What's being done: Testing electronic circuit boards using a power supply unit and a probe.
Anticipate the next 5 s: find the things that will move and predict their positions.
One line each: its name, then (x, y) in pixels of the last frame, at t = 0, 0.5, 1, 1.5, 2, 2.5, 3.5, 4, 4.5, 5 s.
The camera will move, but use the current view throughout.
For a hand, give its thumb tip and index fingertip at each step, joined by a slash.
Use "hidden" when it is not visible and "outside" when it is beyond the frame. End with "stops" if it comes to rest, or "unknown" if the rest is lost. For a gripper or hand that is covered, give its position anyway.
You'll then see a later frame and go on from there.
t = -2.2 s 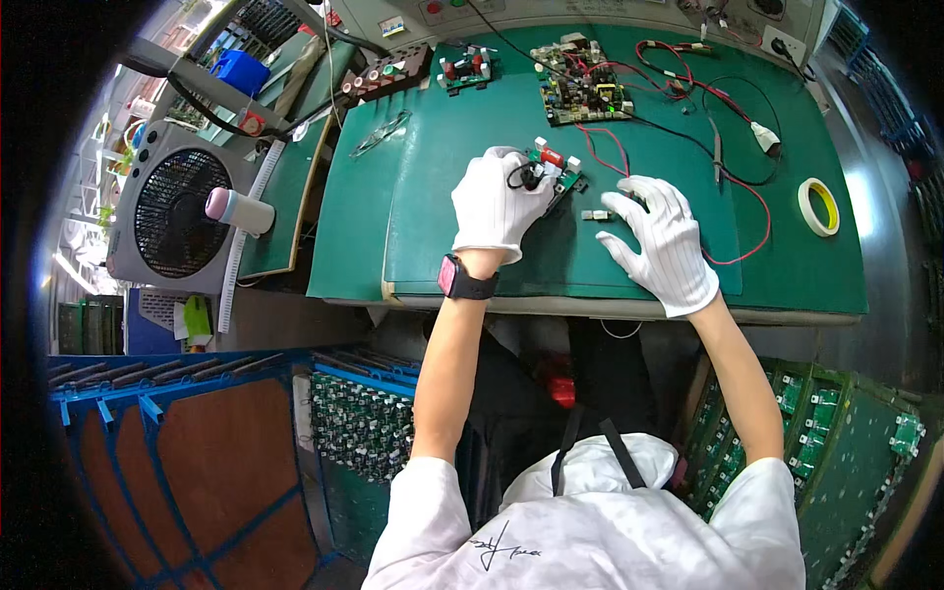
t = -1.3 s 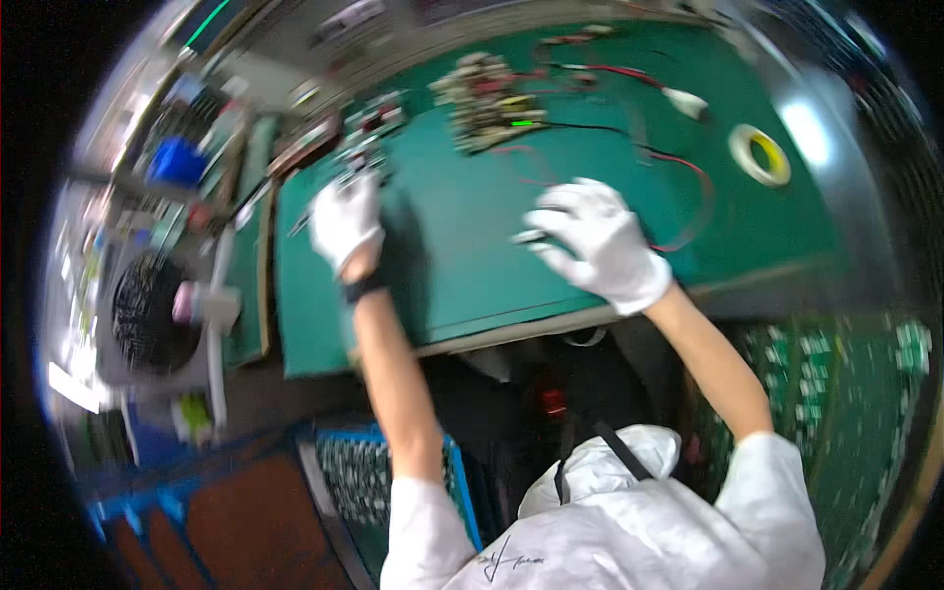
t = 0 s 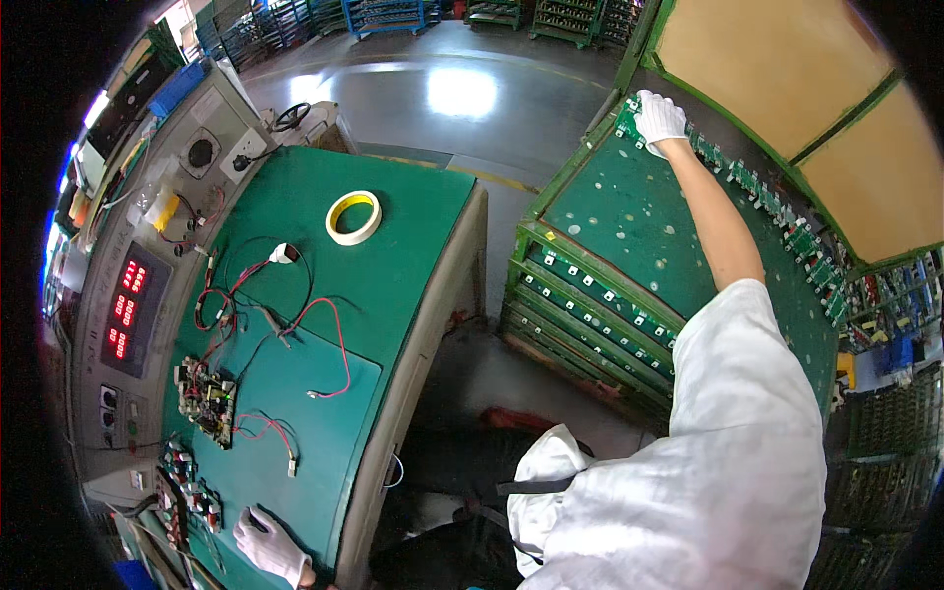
small green circuit board with red capacitors: (634, 118) (521, 153) (276, 513) (264, 516) (262, 531) (260, 518) (275, 507) stops
white power connector with red wires: (292, 466) (292, 466) (292, 466) (292, 466) (295, 459) (255, 458) (241, 490) (231, 501) stops
grey test probe with red ground lead: (274, 323) (274, 323) (274, 323) (274, 323) (274, 323) (274, 323) (274, 323) (274, 323) (293, 297) (326, 430)
left hand: (250, 514)/(242, 517) (404, 465)/(376, 424) (298, 478)/(269, 451) (241, 506)/(244, 505) (267, 526)/(267, 534) (254, 505)/(248, 505) (257, 500)/(254, 497) (269, 544)/(235, 541) (345, 386)/(341, 390) (274, 581)/(258, 580)
right hand: (634, 111)/(638, 100) (563, 170)/(547, 157) (353, 468)/(329, 483) (335, 478)/(315, 473) (302, 449)/(285, 441) (264, 448)/(254, 442) (244, 474)/(234, 479) (251, 329)/(263, 300) (261, 291)/(278, 288) (295, 400)/(307, 385)

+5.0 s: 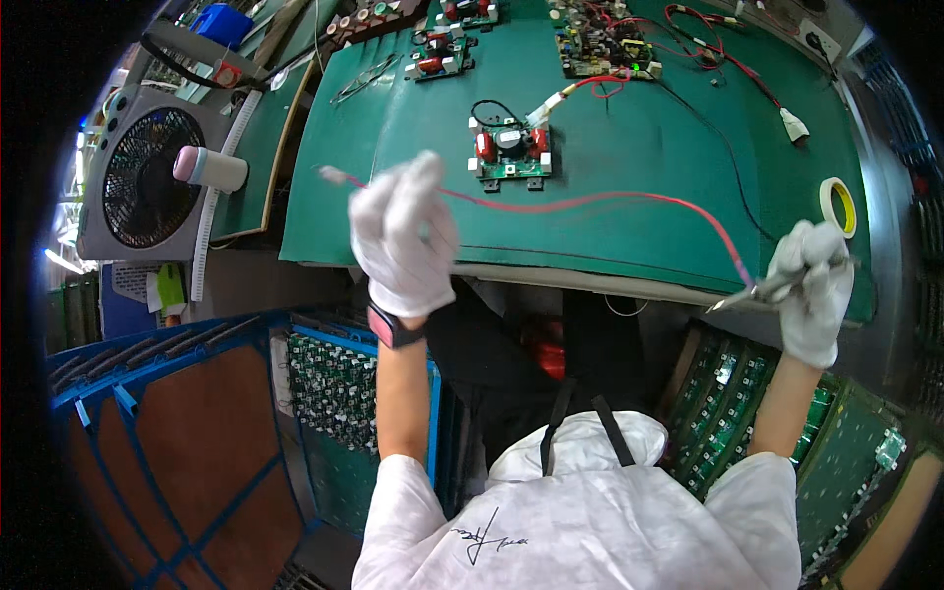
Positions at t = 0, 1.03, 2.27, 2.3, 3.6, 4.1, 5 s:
grey test probe with red ground lead: (767, 286) (664, 20) (546, 213) (548, 214) (524, 192) (506, 199) (518, 210)
left hand: (426, 183)/(432, 163) (394, 145)/(393, 128) (523, 117)/(521, 110) (524, 118)/(522, 111) (522, 111)/(521, 106) (515, 117)/(521, 113) (525, 126)/(527, 118)
right hand: (824, 274)/(800, 254) outside (544, 248)/(520, 224) (545, 248)/(521, 224) (537, 234)/(512, 217) (532, 239)/(501, 216) (536, 244)/(512, 224)

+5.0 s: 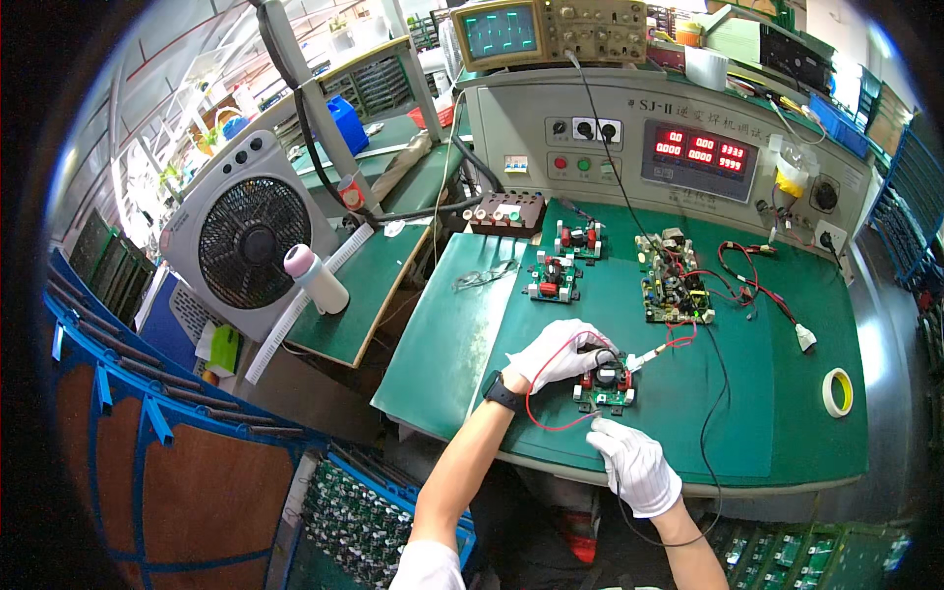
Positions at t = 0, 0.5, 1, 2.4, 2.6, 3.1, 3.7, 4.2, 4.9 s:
grey test probe with red ground lead: (600, 425) (679, 315) (626, 313) (605, 337) (606, 332) (625, 317) (628, 319) (633, 332) (639, 326)
left hand: (608, 355)/(608, 347) (570, 333)/(569, 323) (590, 397)/(592, 384) (596, 402)/(601, 389) (596, 398)/(602, 386) (599, 398)/(600, 389) (591, 398)/(597, 383) (599, 406)/(604, 395) (592, 418)/(602, 398)
right hand: (605, 450)/(594, 435) (696, 322)/(690, 299) (636, 296)/(624, 295) (610, 322)/(599, 323) (611, 319)/(600, 320) (626, 301)/(615, 304) (628, 302)/(621, 308) (633, 318)/(623, 320) (645, 301)/(632, 303)

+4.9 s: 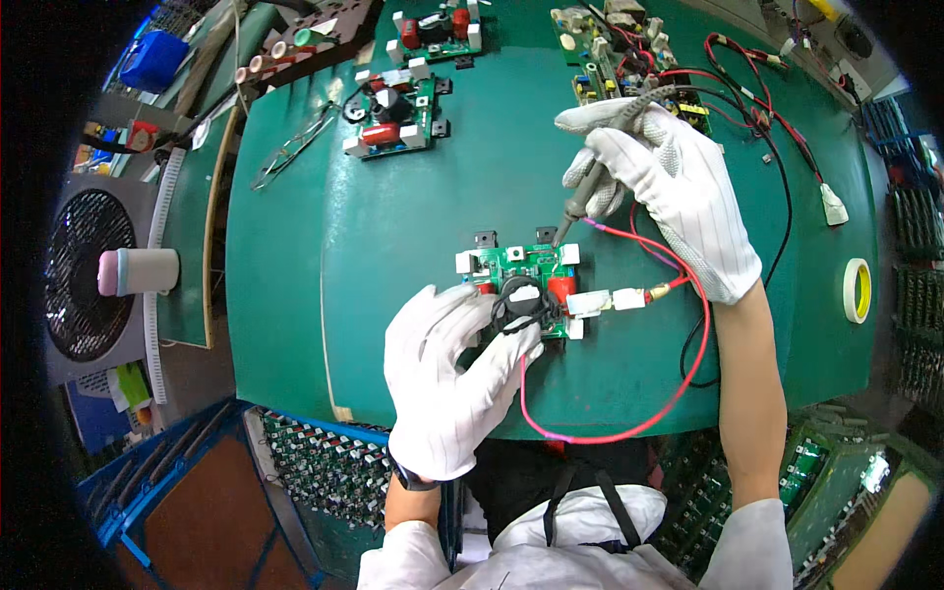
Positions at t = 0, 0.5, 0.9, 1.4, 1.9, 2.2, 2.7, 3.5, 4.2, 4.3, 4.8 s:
small green circuit board with red capacitors: (521, 291) (517, 279) (536, 296) (525, 288) (526, 294) (525, 293) (529, 292) (527, 287) (541, 350) stops
grey test probe with red ground lead: (587, 184) (562, 183) (569, 191) (550, 169) (547, 163) (546, 163) (550, 162) (551, 159) (676, 82) (720, 107) (761, 198)
left hand: (520, 348)/(530, 326) (512, 333)/(522, 311) (527, 331)/(530, 324) (513, 312)/(522, 297) (514, 312)/(518, 297) (515, 313)/(519, 296) (515, 313)/(519, 297) (513, 308)/(517, 295) (630, 360)/(654, 369) (696, 342)/(706, 345) (598, 367)/(597, 355)
right hand: (598, 133)/(566, 132) (562, 153)/(537, 149) (567, 164)/(539, 155) (553, 143)/(527, 134) (553, 142)/(526, 132) (554, 141)/(526, 133) (557, 140)/(529, 131) (556, 136)/(526, 128) (739, 54)/(686, 35) (742, 80)/(699, 68) (796, 201)/(807, 214)

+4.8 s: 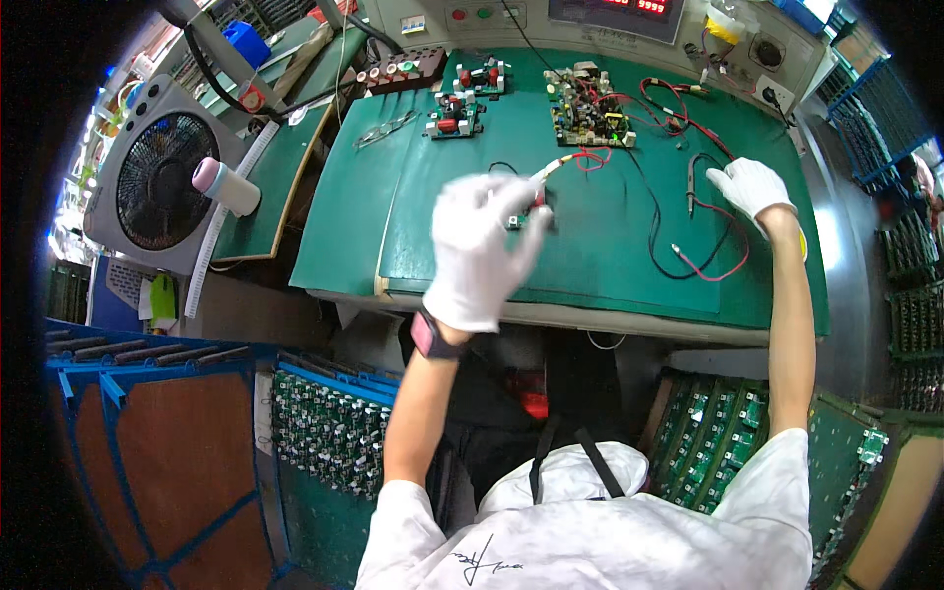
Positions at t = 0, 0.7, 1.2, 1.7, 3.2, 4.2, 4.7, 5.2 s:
small green circuit board with red capacitors: (519, 206) (514, 201) (513, 201) (484, 192) hidden hidden (341, 181) (341, 181)
small green circuit board with red capacitors: (872, 445) (872, 445) (872, 445) (872, 445) (872, 445) (868, 445) (874, 409) (680, 293)
white power connector with red wires: (553, 165) (556, 162) (594, 231) hidden (594, 231) stops
left hand: (547, 214)/(539, 188) (520, 188)/(517, 173) (520, 210)/(485, 181) (481, 196)/(465, 179) (501, 153)/(494, 143) (490, 157)/(490, 151) (682, 319)/(689, 312) (651, 267)/(673, 240)
right hand: (700, 168)/(719, 183) (562, 166)/(560, 156) (600, 239)/(597, 215) (586, 268)/(584, 254) (595, 320)/(596, 312) (871, 445)/(879, 448) (861, 430)/(871, 423) (698, 329)/(689, 317)

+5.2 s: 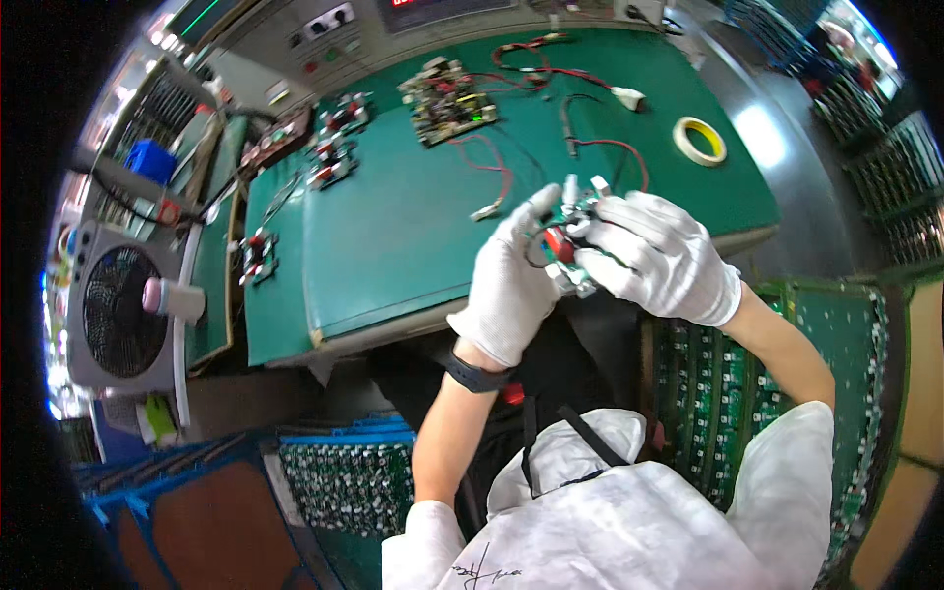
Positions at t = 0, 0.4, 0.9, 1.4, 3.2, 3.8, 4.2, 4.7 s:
small green circuit board with red capacitors: (575, 236) (411, 211) (408, 220) (418, 219) (437, 211) stops
white power connector with red wires: (484, 212) (484, 212) (491, 210) (448, 185) (472, 162) stops
grey test probe with red ground lead: (569, 136) (569, 136) (569, 136) (569, 136) (569, 136) (629, 94) (668, 83) (765, 36)
left hand: (531, 223)/(550, 187) (371, 186)/(395, 190) (361, 194)/(369, 190) (418, 214)/(416, 191) (464, 223)/(442, 178) (606, 217)/(597, 219) (616, 267)/(607, 204) (522, 259)/(533, 228)
right hand: (609, 265)/(586, 257) (544, 248)/(525, 227) (506, 209)/(493, 193) (463, 185)/(457, 174) (575, 98)/(593, 97) (625, 81)/(616, 88) (703, 69)/(671, 49) (840, 70)/(788, 38)

